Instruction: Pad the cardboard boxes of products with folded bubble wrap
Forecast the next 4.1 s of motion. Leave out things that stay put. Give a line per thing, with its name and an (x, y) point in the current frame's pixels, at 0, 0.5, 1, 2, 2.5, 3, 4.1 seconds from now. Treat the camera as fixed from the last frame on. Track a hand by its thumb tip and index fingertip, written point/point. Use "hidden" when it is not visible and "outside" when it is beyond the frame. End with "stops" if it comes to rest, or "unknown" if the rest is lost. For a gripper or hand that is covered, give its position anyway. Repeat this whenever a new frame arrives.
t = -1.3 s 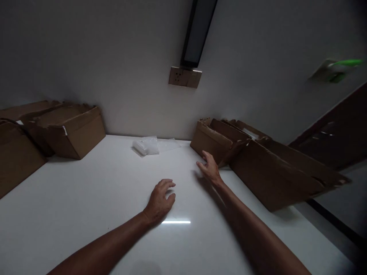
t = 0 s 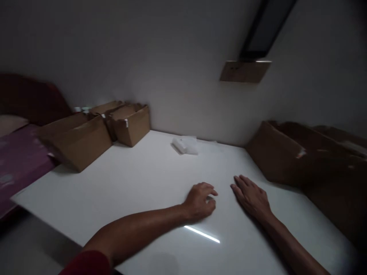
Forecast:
cardboard box with white and purple packs: (132, 125) (132, 123) (136, 148) (145, 183) (165, 178) (150, 171) (166, 170)
bubble wrap sheet: (191, 144) (191, 144) (191, 144) (209, 152) (245, 220) (248, 213) (248, 213)
left hand: (211, 202)/(219, 198) (134, 120)/(136, 108) (128, 146)/(134, 136) (125, 199)/(115, 185) (148, 197)/(140, 179) (138, 188)/(132, 174) (149, 184)/(143, 172)
right hand: (232, 186)/(231, 179) (207, 189)/(207, 178) (210, 187)/(208, 180) (223, 157)/(217, 155) (263, 257)/(249, 234) (196, 204)/(190, 177) (207, 202)/(202, 175)

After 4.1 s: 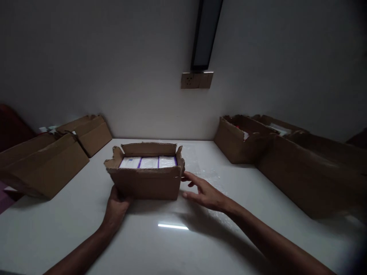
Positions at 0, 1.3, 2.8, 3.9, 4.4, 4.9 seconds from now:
cardboard box with white and purple packs: (147, 173) (157, 162) (156, 161) (159, 164) stops
bubble wrap sheet: (211, 191) (212, 197) (214, 196) (215, 185) (212, 183) (217, 227)
left hand: (132, 190)/(124, 180) (143, 180)/(135, 168) (143, 181)/(137, 170) (205, 194)/(204, 179) (214, 208)/(218, 189) (206, 238)/(211, 225)
right hand: (183, 191)/(177, 169) (195, 162)/(198, 160) (223, 192)/(224, 182) (233, 193)/(225, 186) (225, 200)/(217, 197) (237, 247)/(226, 234)

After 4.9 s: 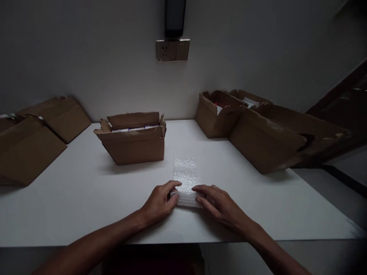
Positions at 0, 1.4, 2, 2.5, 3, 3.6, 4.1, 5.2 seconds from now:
bubble wrap sheet: (186, 186) (172, 195) (168, 201) (176, 182) (157, 111) (138, 127) (125, 113) (145, 125)
left hand: (176, 195)/(182, 186) (168, 197)/(158, 179) (163, 201)/(154, 174) (127, 159)/(122, 141) (110, 152)/(114, 139) (110, 151)/(117, 143) (117, 113)/(114, 102) (127, 129)/(138, 127)
right hand: (200, 198)/(193, 190) (180, 195)/(176, 190) (170, 200)/(170, 198) (177, 183)/(178, 184) (156, 113)/(164, 117) (135, 124)/(143, 125) (119, 104)/(129, 117) (146, 124)/(151, 122)

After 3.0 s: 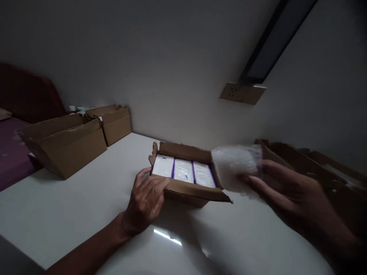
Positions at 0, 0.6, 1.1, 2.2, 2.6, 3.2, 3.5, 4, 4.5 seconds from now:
cardboard box with white and purple packs: (185, 176) (184, 176) (184, 179) (184, 179) (184, 179) (184, 179) (184, 174) (190, 192) (179, 217)
bubble wrap sheet: (237, 168) (190, 165) (189, 152) (194, 162) (187, 167) (186, 165) (184, 160) (191, 173) (174, 201)
left hand: (158, 191)/(173, 182) (159, 190)/(172, 186) (184, 151)/(176, 134) (179, 165)/(189, 165) (165, 168)/(169, 169) (143, 161)/(141, 146) (160, 176)/(157, 162) (158, 187)/(156, 171) (133, 208)/(139, 194)
right hand: (244, 176)/(246, 178) (190, 163)/(199, 167) (199, 150)/(196, 160) (195, 161)/(198, 159) (206, 163)/(201, 151) (250, 184)/(246, 175) (202, 190)/(203, 176) (220, 224)/(219, 208) outside/(229, 209)

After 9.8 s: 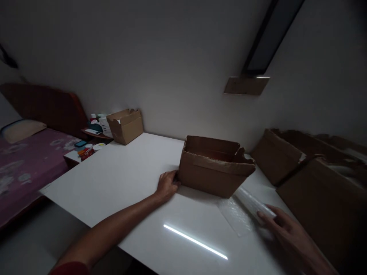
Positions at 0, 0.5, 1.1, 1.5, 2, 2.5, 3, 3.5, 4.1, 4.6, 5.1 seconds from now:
bubble wrap sheet: (245, 209) (239, 209) (268, 233) (217, 263) (211, 268) (209, 267) (230, 251) (228, 241) (210, 241) (209, 248) (278, 164)
left hand: (177, 184)/(179, 171) (175, 183)/(178, 174) (206, 222)/(214, 203) (231, 244)/(229, 244) (217, 254)/(210, 229) outside (206, 219)/(211, 235) (184, 267)/(217, 258) (199, 245)/(202, 227) (204, 251)/(196, 215) (194, 166)/(205, 154)
right hand: (260, 210)/(260, 207) (257, 212)/(251, 206) (322, 252)/(307, 242) (302, 246)/(286, 235) (265, 237)/(258, 226) (252, 233)/(245, 218) (264, 262)/(248, 243) outside/(216, 265) outside/(218, 256) (222, 259)/(213, 238) (293, 175)/(284, 169)

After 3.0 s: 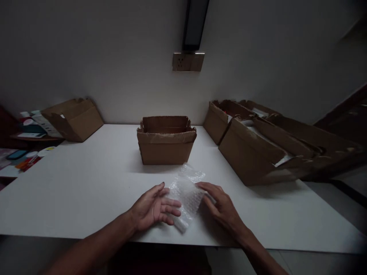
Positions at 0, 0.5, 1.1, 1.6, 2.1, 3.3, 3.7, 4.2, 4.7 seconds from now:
cardboard box with orange snack packets: (166, 141) (166, 141) (166, 141) (166, 141) (168, 137) (165, 134) (165, 142) (197, 154) (202, 130)
bubble wrap sheet: (185, 197) (184, 191) (173, 197) (171, 201) (202, 123) (166, 128) (170, 132) (203, 145) (209, 123)
left hand: (165, 182)/(172, 192) (152, 222)/(175, 205) (164, 202)/(166, 189) (163, 204)/(161, 182) (148, 142)/(154, 128) (139, 144)/(134, 127) (151, 149)/(148, 144) (174, 155)/(174, 146) (192, 141)/(190, 135)
right hand: (204, 195)/(196, 187) (188, 220)/(176, 210) (184, 219)/(176, 204) (177, 204)/(174, 193) (209, 128)/(208, 126) (206, 115)/(204, 114) (187, 150)/(186, 140) (221, 176)/(222, 160) (206, 156)/(211, 144)

